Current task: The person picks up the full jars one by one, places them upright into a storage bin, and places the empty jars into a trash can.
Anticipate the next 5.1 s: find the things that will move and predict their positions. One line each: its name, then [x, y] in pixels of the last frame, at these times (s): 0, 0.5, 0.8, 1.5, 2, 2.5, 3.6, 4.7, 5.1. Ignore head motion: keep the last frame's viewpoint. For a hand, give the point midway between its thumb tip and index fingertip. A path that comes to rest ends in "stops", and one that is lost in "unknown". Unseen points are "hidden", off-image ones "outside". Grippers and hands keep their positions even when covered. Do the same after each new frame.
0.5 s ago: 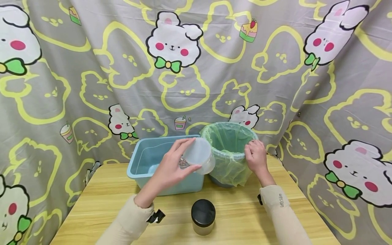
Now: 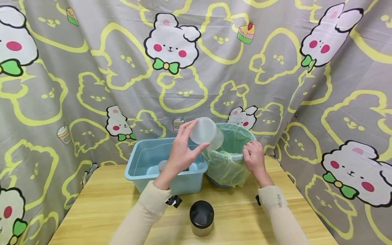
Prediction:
clear plastic jar with translucent white lid: [206, 134] [220, 132] [222, 134] [233, 151] hidden hidden hidden hidden hidden
clear plastic jar with black lid: [202, 218] [202, 218] [202, 218] [202, 218] [202, 218] [202, 218] [202, 218] [206, 199] [207, 160]
left hand: [204, 132] [219, 131] [221, 131] [222, 137] [222, 137] [218, 144] [204, 215] [208, 196] [209, 159]

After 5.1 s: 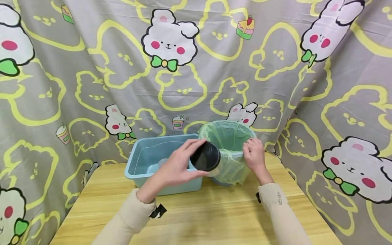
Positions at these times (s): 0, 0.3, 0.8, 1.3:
clear plastic jar with black lid: [206, 159] [209, 140] [217, 128] [220, 131]
left hand: [209, 157] [209, 139] [216, 125] [221, 129]

